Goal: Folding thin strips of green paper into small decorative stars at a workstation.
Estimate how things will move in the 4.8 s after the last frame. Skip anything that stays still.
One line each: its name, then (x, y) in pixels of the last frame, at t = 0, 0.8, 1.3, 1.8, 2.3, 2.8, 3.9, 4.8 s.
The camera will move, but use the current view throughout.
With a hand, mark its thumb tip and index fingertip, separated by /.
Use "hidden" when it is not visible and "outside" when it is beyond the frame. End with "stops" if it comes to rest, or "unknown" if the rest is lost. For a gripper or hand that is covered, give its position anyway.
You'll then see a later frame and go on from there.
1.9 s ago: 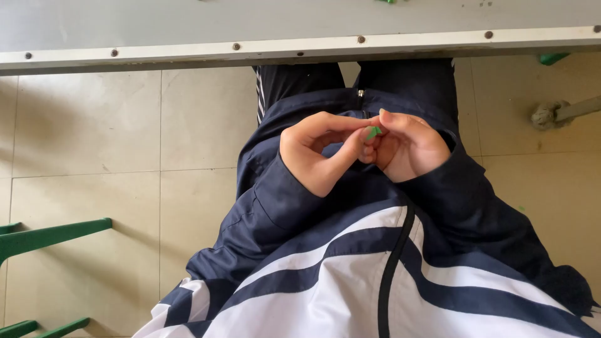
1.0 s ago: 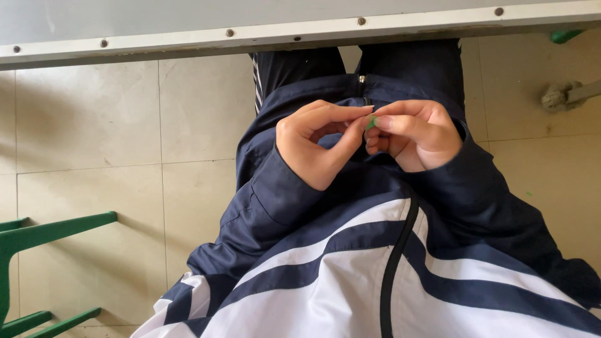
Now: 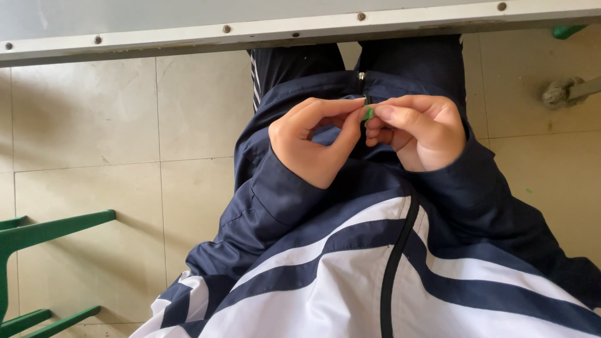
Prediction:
small green paper star: (369, 114) (369, 115) (346, 97) (343, 103) (367, 111) (374, 115) (370, 107) (358, 128)
left hand: (360, 110)/(361, 96) (362, 113)/(361, 98) (343, 101)/(341, 88) (336, 100)/(339, 89) (362, 112)/(356, 92) (366, 115)/(362, 95) (365, 113)/(363, 95) (359, 127)/(337, 96)
right hand: (381, 111)/(376, 110) (378, 121)/(377, 120) (362, 113)/(354, 92) (380, 121)/(354, 105) (379, 119)/(373, 124) (383, 117)/(379, 122) (383, 112)/(377, 115) (381, 116)/(377, 98)

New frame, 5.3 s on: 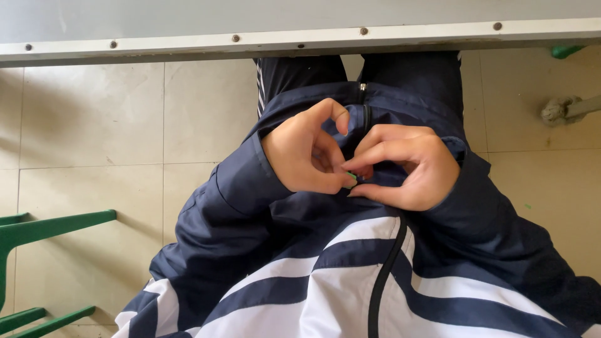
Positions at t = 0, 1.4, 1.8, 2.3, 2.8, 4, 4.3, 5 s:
small green paper star: (350, 178) (355, 158) (361, 157) (359, 160) (355, 162) (363, 159) (360, 161) (354, 157)
left hand: (349, 183)/(340, 136) (347, 157)/(348, 120) (349, 161)/(355, 116) (348, 163)/(354, 119) (349, 164)/(351, 115) (351, 161)/(351, 159) (349, 161)/(350, 159) (353, 161)/(347, 134)
right hand: (349, 195)/(345, 167) (352, 161)/(362, 151) (359, 159)/(369, 150) (359, 159)/(367, 150) (357, 163)/(361, 153) (361, 163)/(370, 156) (357, 165)/(367, 158) (359, 159)/(362, 153)

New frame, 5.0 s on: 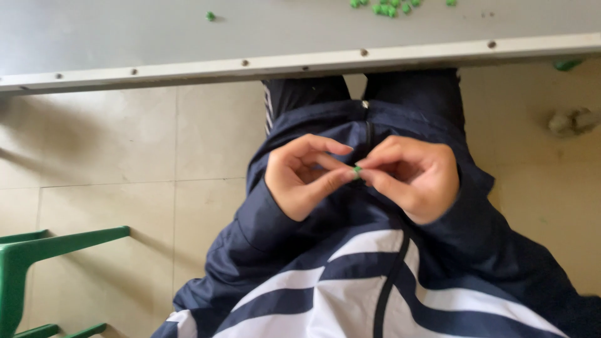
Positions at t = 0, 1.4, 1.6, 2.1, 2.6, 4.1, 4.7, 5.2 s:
small green paper star: (357, 172) (363, 171) (361, 172) (360, 179) (361, 183) (364, 193) stops
left hand: (356, 176)/(350, 150) (347, 171)/(352, 170) (345, 172)/(349, 171) (347, 179)/(350, 179) (350, 181)/(351, 182) (354, 194)/(355, 192) (354, 193)/(353, 193) (355, 194)/(350, 195)
right hand: (361, 174)/(364, 168) (357, 181)/(360, 161) (357, 182)/(359, 162) (356, 188)/(357, 170) (357, 189)/(357, 176) (356, 212)/(364, 189) (355, 213)/(363, 192) (351, 211)/(359, 194)

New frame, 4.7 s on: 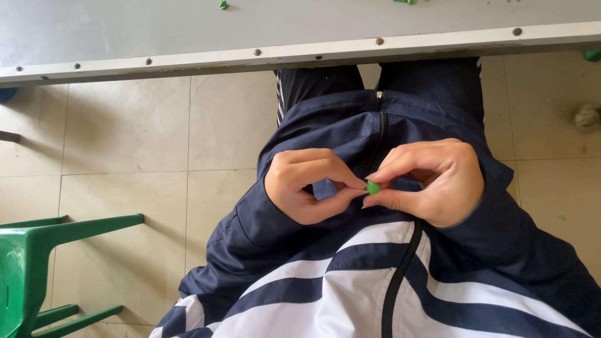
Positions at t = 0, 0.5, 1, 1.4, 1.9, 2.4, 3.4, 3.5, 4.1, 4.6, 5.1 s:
left hand: (364, 186)/(362, 186) (364, 187)/(359, 188) (365, 198)/(358, 197) (364, 200)/(360, 194) (368, 182)/(362, 176) (364, 186)/(361, 182) (365, 184)/(361, 184) (365, 186)/(363, 186) (367, 187)/(365, 186) (369, 189)/(365, 190) (367, 184)/(365, 185)
right hand: (364, 207)/(373, 186) (360, 204)/(369, 187) (373, 202)/(364, 186) (369, 207)/(372, 189) (372, 191)/(377, 176) (373, 193)/(377, 179) (372, 199)/(376, 181) (371, 202)/(371, 182) (371, 204)/(379, 183) (369, 206)/(379, 188) (370, 201)/(382, 183)

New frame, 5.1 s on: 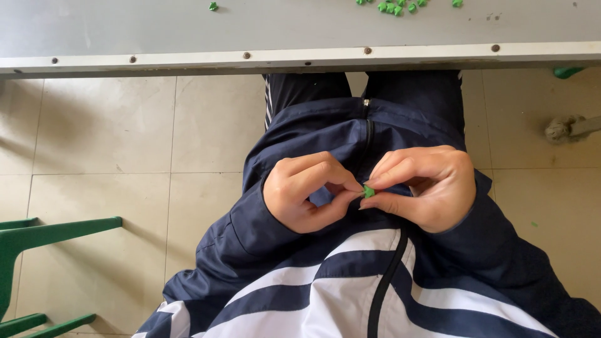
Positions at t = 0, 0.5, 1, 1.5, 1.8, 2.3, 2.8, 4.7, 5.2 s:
small green paper star: (368, 192) (367, 180) (357, 175) (385, 138) (457, 49) (448, 22) stops
left hand: (358, 190)/(356, 190) (363, 189)/(359, 170) (355, 174)/(354, 169) (384, 134)/(386, 132) (444, 107)/(445, 113) (437, 96)/(441, 105) (441, 97)/(447, 106) outside unknown
right hand: (360, 206)/(372, 189) (355, 188)/(372, 179) (352, 182)/(357, 171) (389, 127)/(394, 121) (459, 42)/(471, 33) outside outside unknown

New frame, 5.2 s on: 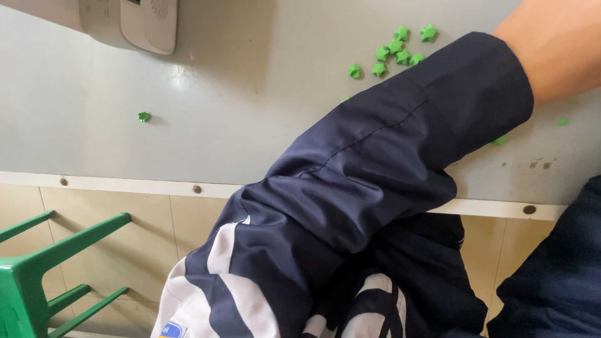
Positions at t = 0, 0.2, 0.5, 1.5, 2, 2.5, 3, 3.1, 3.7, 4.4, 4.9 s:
green paper strip: hidden hidden outside outside outside outside outside outside outside (591, 260) (363, 315)

